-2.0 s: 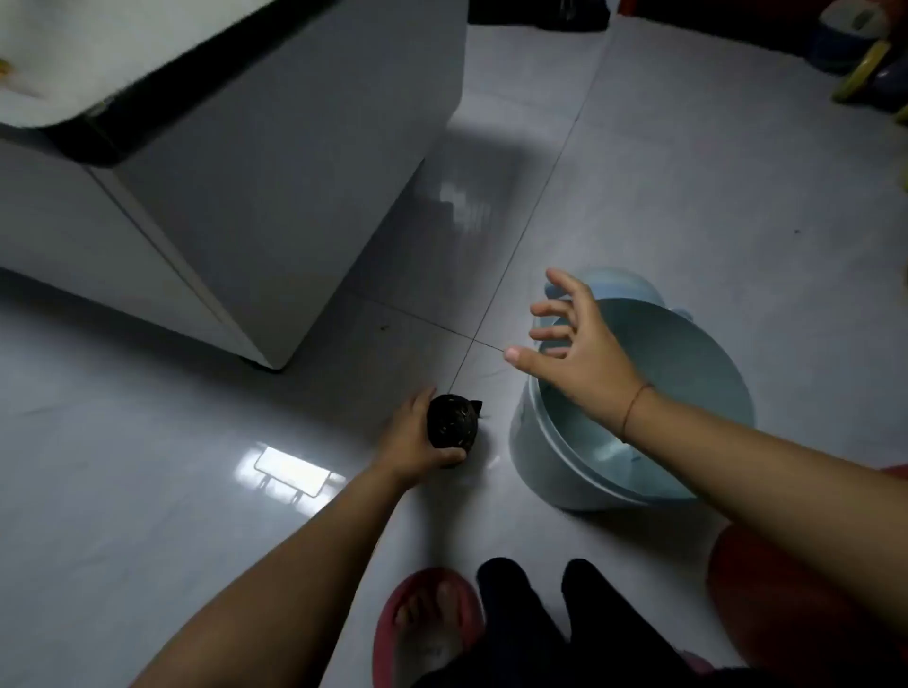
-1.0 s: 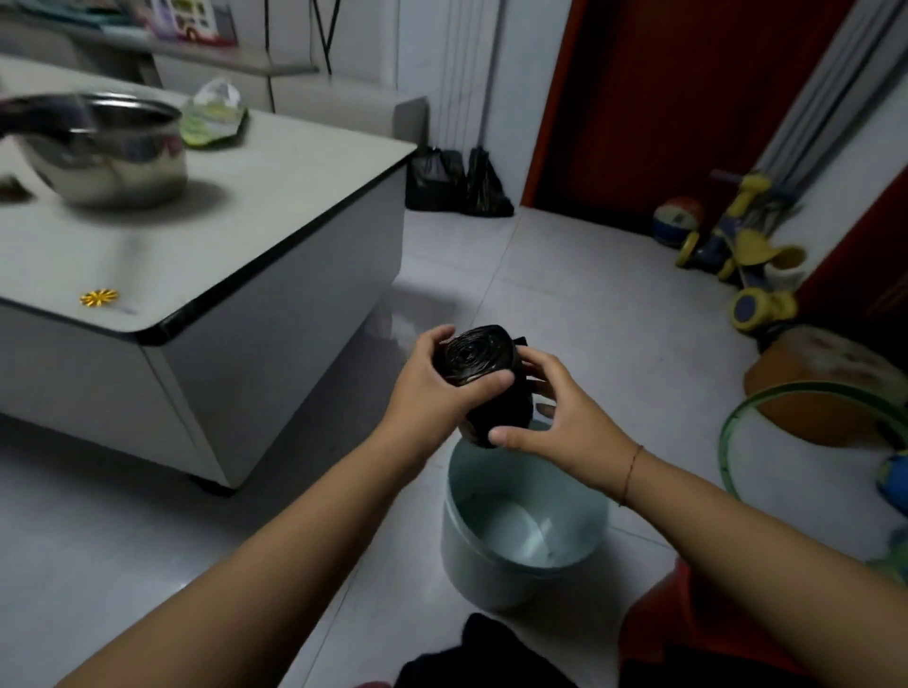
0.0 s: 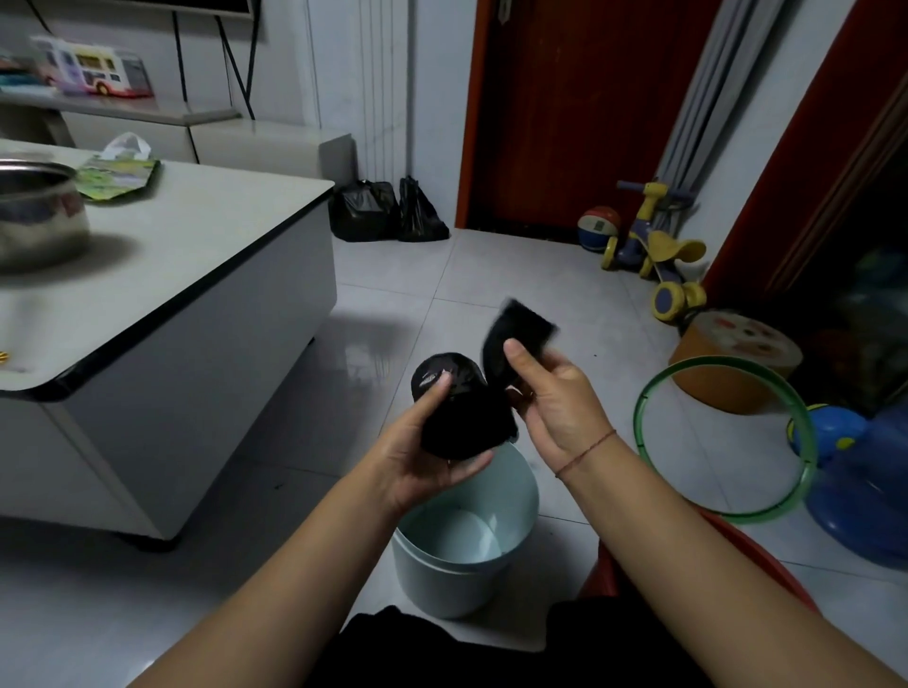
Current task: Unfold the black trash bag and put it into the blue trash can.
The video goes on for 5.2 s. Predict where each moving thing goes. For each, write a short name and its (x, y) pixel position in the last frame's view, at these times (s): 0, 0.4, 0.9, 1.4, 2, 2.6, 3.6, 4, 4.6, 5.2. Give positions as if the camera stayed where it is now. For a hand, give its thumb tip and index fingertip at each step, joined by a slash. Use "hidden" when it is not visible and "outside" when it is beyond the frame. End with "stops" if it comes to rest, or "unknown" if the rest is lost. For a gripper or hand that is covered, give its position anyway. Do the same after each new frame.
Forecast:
roll of black trash bags: (461, 407) (451, 379) (455, 390) (455, 401) (456, 400) (456, 411) (457, 403) (459, 407) (458, 420) (451, 416)
black trash bag: (516, 340) (543, 369) (545, 368) (530, 355) (532, 362) (531, 374) (546, 375) (549, 391) (533, 382) (534, 385)
left hand: (455, 376)/(482, 396) (452, 374)/(475, 373) (454, 372)/(476, 382) (458, 377)/(480, 389) (463, 380)/(481, 388) (460, 381)/(483, 393) (459, 377)/(481, 391) (459, 378)/(482, 392) (466, 384)/(487, 395) (465, 403)/(471, 391)
right hand: (503, 344)/(501, 339) (523, 352)/(505, 371) (506, 370)/(505, 370) (512, 358)/(507, 358) (485, 375)/(487, 375) (507, 359)/(499, 357) (485, 379)/(483, 390) (500, 375)/(491, 383) (511, 360)/(503, 364) (495, 385)/(501, 379)

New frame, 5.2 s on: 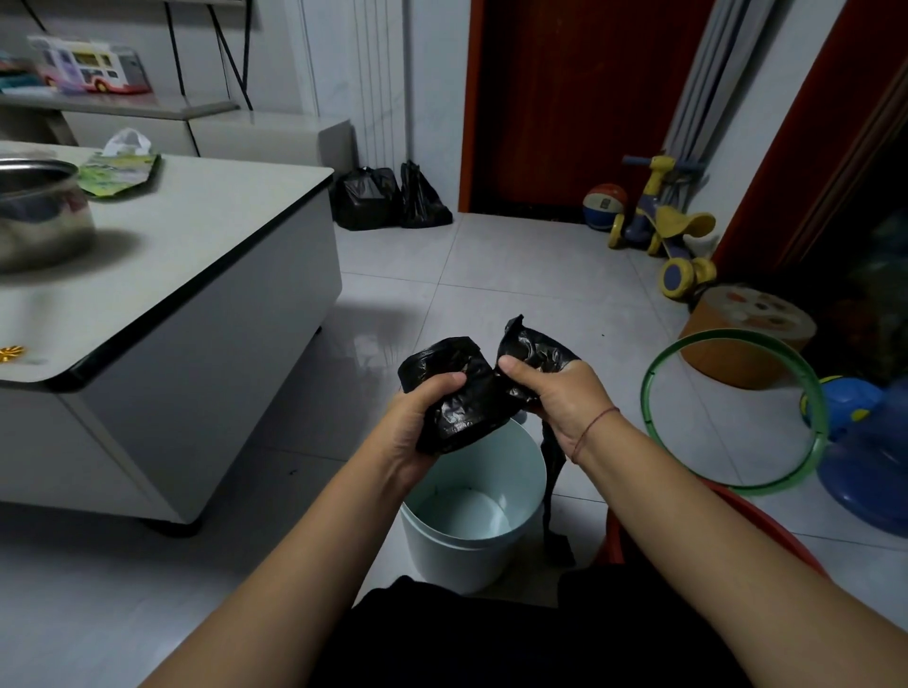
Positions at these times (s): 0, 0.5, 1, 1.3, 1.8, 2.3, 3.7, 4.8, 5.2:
roll of black trash bags: (454, 394) (456, 367) (438, 377) (385, 392) (331, 464) (348, 519) hidden hidden hidden
black trash bag: (536, 362) (547, 345) (564, 336) (530, 345) (471, 397) (464, 428) (588, 356) (551, 400) (519, 449)
left hand: (468, 381)/(474, 369) (476, 353)/(472, 357) (451, 362)/(444, 360) (376, 357)/(366, 360) (341, 459)/(311, 448) (363, 534)/(335, 513) (550, 382)/(545, 392) (553, 363)/(558, 364) (530, 353)/(537, 370)
right hand: (497, 363)/(503, 357) (512, 330)/(520, 328) (536, 315)/(534, 317) (508, 332)/(497, 338) (452, 389)/(445, 395) (446, 425)/(441, 432) (678, 181)/(635, 240) (559, 334)/(562, 341) (548, 369)/(549, 382)

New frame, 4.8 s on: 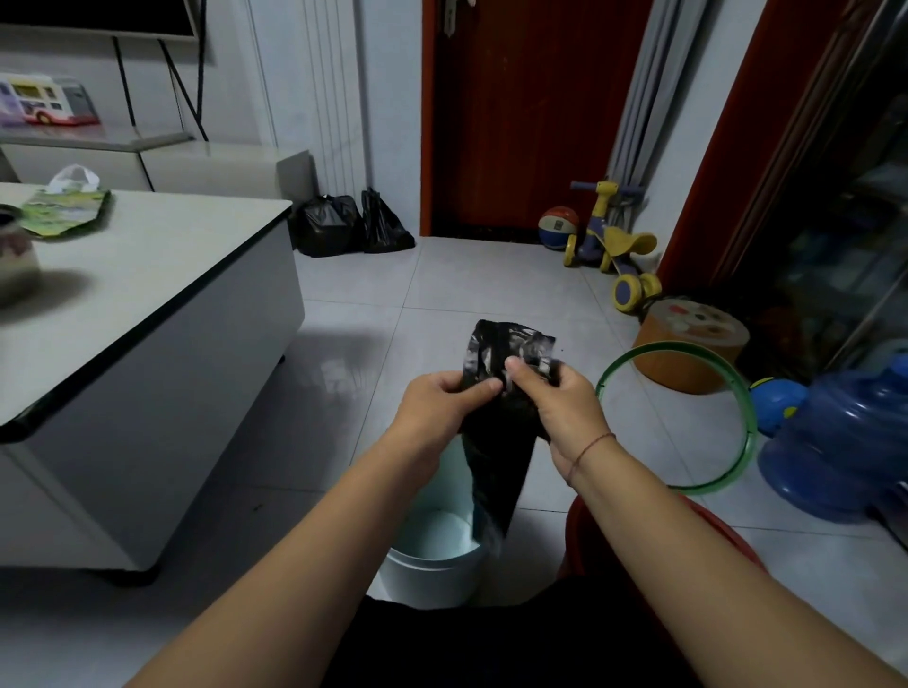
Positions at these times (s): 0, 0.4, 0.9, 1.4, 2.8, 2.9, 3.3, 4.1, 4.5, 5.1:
black trash bag: (501, 418) (473, 467) (471, 474) (485, 478) (506, 421) (504, 421) (497, 428) (499, 432) stops
left hand: (500, 385)/(505, 385) (479, 376)/(486, 391) (478, 377)/(466, 393) (498, 395)/(497, 414) (500, 366)/(504, 369) (499, 364)/(503, 369) (494, 367)/(508, 379) (497, 379)/(505, 381) (496, 378)/(499, 380) (499, 380)/(504, 386)
right hand: (505, 357)/(509, 363) (496, 390)/(497, 402) (491, 401)/(485, 405) (527, 376)/(533, 387) (497, 374)/(495, 376) (496, 374)/(492, 379) (504, 374)/(492, 377) (503, 383)/(504, 387) (505, 381)/(506, 376) (503, 384)/(506, 384)

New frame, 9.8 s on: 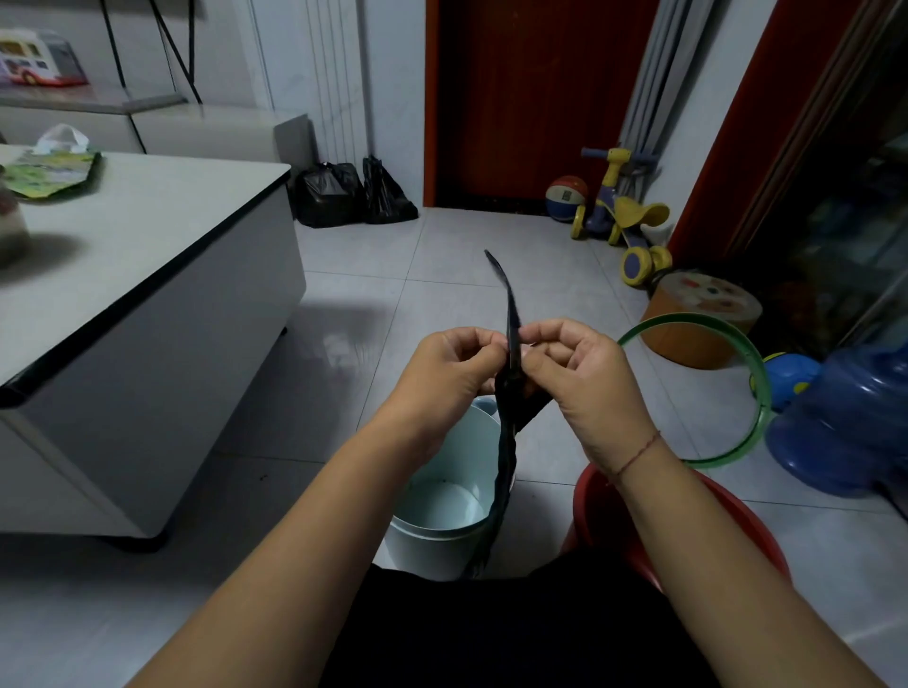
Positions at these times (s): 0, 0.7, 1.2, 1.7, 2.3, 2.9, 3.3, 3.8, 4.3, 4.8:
black trash bag: (511, 403) (524, 413) (522, 411) (521, 428) (519, 420) (522, 419) (495, 407) (489, 426) (504, 414) (522, 394)
left hand: (507, 346)/(518, 353) (515, 355)/(516, 360) (515, 348)/(521, 357) (522, 345)/(518, 361) (519, 345)/(518, 346) (532, 347)/(518, 363) (495, 323)/(500, 332) (493, 313)/(516, 324) (505, 315)/(518, 333) (506, 319)/(506, 324)
right hand: (518, 346)/(516, 336) (519, 358)/(517, 358) (516, 362)/(510, 354) (519, 352)/(520, 358) (519, 342)/(515, 337) (536, 337)/(518, 332) (518, 358)/(501, 366) (520, 353)/(505, 346) (549, 315)/(504, 328) (519, 343)/(509, 338)

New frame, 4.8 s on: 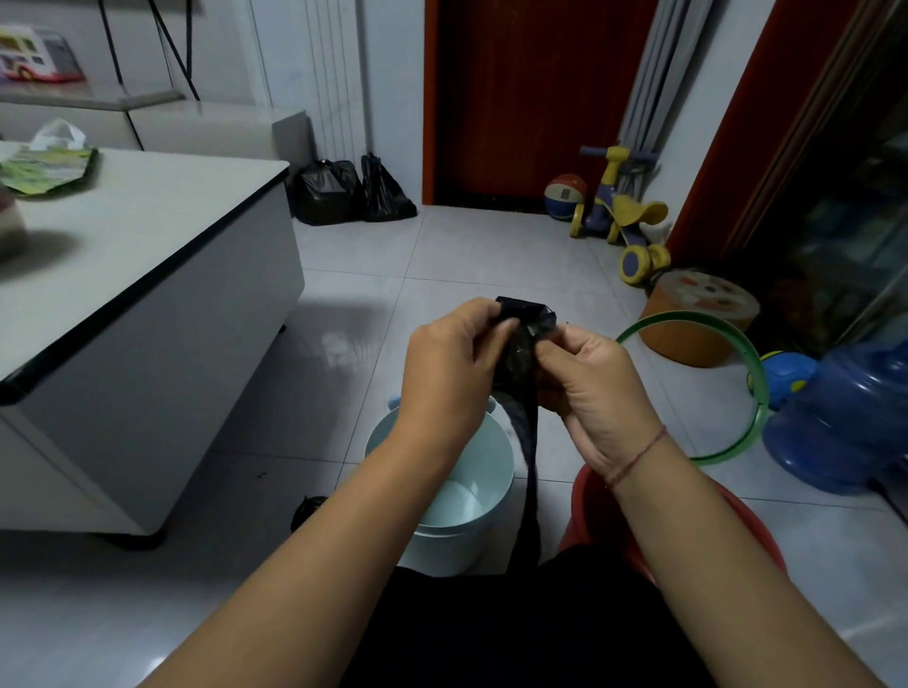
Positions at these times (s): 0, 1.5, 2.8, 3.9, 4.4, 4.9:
black trash bag: (521, 390) (518, 392) (539, 359) (513, 388) (497, 402) (450, 360)
left hand: (505, 316)/(505, 320) (516, 328)/(523, 333) (476, 314)/(473, 321) (423, 296)/(469, 311) (410, 260)/(465, 298) (357, 221)/(397, 275)
right hand: (517, 340)/(508, 334) (523, 332)/(522, 324) (574, 311)/(535, 306) (627, 311)/(626, 298) (633, 257)/(556, 303) (563, 351)/(558, 356)

